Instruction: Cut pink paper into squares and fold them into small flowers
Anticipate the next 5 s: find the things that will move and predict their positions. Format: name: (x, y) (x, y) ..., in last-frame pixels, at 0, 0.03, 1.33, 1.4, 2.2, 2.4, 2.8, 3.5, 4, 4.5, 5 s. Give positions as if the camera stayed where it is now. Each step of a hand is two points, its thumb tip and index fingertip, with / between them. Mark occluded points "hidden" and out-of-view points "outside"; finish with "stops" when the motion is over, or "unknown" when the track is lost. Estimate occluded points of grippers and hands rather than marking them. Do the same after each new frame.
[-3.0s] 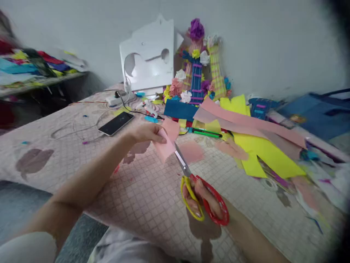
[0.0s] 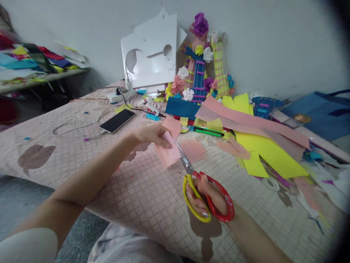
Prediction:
pink paper square: (168, 153) (168, 153) (173, 155) (172, 155) (172, 156) (172, 156) (172, 156) (174, 157) (174, 159) (175, 161) (176, 164)
left hand: (169, 149)/(168, 147) (169, 149)/(168, 146) (173, 152)/(172, 149) (175, 148)/(169, 149) (174, 148)/(170, 148) (174, 149)/(169, 148) (172, 151)/(171, 148) (172, 156)/(173, 152) (173, 157)/(173, 153) (173, 159)/(175, 156) (175, 164)/(177, 158)

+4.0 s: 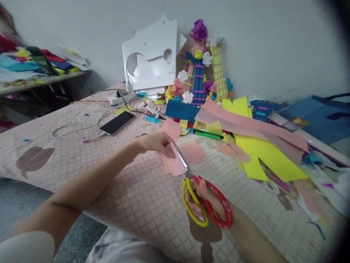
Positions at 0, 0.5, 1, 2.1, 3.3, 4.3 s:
red and yellow scissors: (196, 186) (197, 185) (196, 185) (201, 160) (228, 157) (232, 159)
pink paper square: (174, 161) (175, 163) (176, 167) (179, 169) (189, 151) (192, 149)
left hand: (173, 159)/(173, 156) (172, 162)/(174, 159) (174, 166)/(176, 161) (186, 163)/(177, 161) (197, 140)/(191, 142) (203, 144)/(207, 129)
right hand: (203, 179)/(188, 200) (203, 177)/(189, 198) (204, 178)/(189, 199) (193, 166)/(196, 171) (224, 163)/(233, 162) (228, 162)/(238, 163)

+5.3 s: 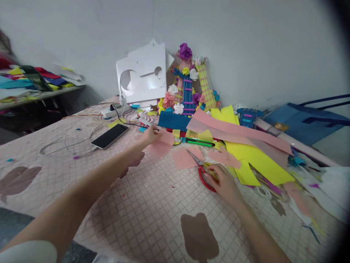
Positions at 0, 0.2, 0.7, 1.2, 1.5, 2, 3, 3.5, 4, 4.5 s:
pink paper square: hidden hidden hidden (169, 197) (169, 199) (169, 197) (188, 191) (173, 193) (175, 198) (168, 195)
stack of pink paper squares: (161, 144) (161, 143) (165, 149) (166, 169) (164, 170) (161, 172) (163, 180) (153, 151) stops
left hand: (161, 135)/(158, 130) (160, 134)/(159, 131) (160, 149)/(161, 148) (161, 189)/(168, 177) (157, 195)/(167, 186) (151, 168)/(153, 163) (155, 167)/(153, 165) (178, 173)/(179, 165) (177, 173)/(172, 173) (171, 171)/(170, 170)
right hand: (207, 174)/(208, 171) (208, 174)/(207, 171) (207, 173)/(205, 171) (193, 185)/(190, 182) (184, 193)/(178, 193) (185, 196)/(177, 189) (200, 180)/(201, 180) (190, 181)/(191, 181) (191, 175)/(184, 177) (186, 179)/(185, 169)

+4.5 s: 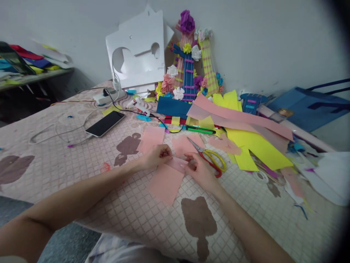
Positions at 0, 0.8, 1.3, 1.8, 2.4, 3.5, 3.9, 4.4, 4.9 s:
pink paper square: (168, 181) (166, 185) (165, 185) (164, 186) (163, 186) (165, 186) (166, 183) (166, 185) (165, 176)
left hand: (170, 159)/(170, 157) (167, 163)/(168, 165) (165, 164)/(167, 167) (164, 165)/(165, 168) (161, 168)/(165, 169) (159, 184)/(170, 163) (158, 161)/(164, 157) (166, 163)/(169, 159) (172, 163)/(169, 157)
right hand: (186, 166)/(185, 157) (183, 169)/(179, 169) (185, 172)/(178, 173) (183, 176)/(177, 176) (176, 184)/(169, 168) (181, 191)/(175, 170) (189, 169)/(185, 168) (183, 170)/(184, 168) (182, 165)/(185, 166)

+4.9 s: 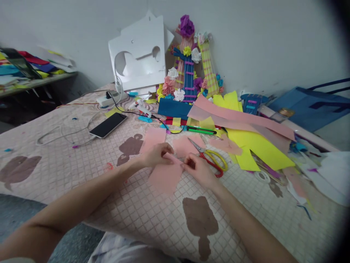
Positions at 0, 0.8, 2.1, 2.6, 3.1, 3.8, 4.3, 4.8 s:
pink paper square: (166, 176) (166, 168) (171, 166) (171, 164) (171, 163) (174, 166) stops
left hand: (173, 163)/(170, 158) (177, 155)/(170, 156) (173, 156)/(171, 154) (169, 151)/(165, 144) (168, 137)/(169, 146) (176, 153)/(167, 156) (179, 155)/(173, 158) (174, 148)/(169, 154)
right hand: (183, 165)/(186, 166) (180, 160)/(184, 164) (185, 154)/(188, 159) (185, 156)/(187, 160) (185, 156)/(187, 160) (184, 156)/(185, 158) (182, 157)/(185, 162) (186, 155)/(185, 159)

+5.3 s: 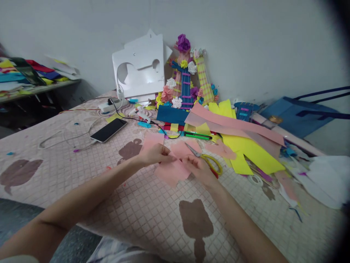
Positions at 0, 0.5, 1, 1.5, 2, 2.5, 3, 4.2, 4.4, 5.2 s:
red and yellow scissors: (205, 159) (205, 159) (198, 159) (204, 162) (199, 159) (198, 160) (196, 160) (186, 181) stops
pink paper square: (173, 170) (176, 167) (174, 160) (164, 162) (169, 173) (170, 172) (171, 177) (157, 145) stops
left hand: (177, 161)/(164, 161) (184, 149)/(175, 155) (177, 150)/(171, 152) (172, 152)/(168, 154) (178, 163)/(171, 163) (177, 162)/(174, 155) (180, 167)/(179, 165) (159, 134)/(158, 132) (159, 135)/(158, 134) (159, 138)/(158, 136)
right hand: (184, 160)/(182, 165) (187, 160)/(190, 164) (197, 159)/(197, 162) (205, 164)/(211, 164) (183, 169)/(188, 165) (183, 170)/(188, 165) (182, 170)/(187, 166) (200, 170)/(173, 194) (198, 170)/(173, 193) (197, 169)/(181, 193)

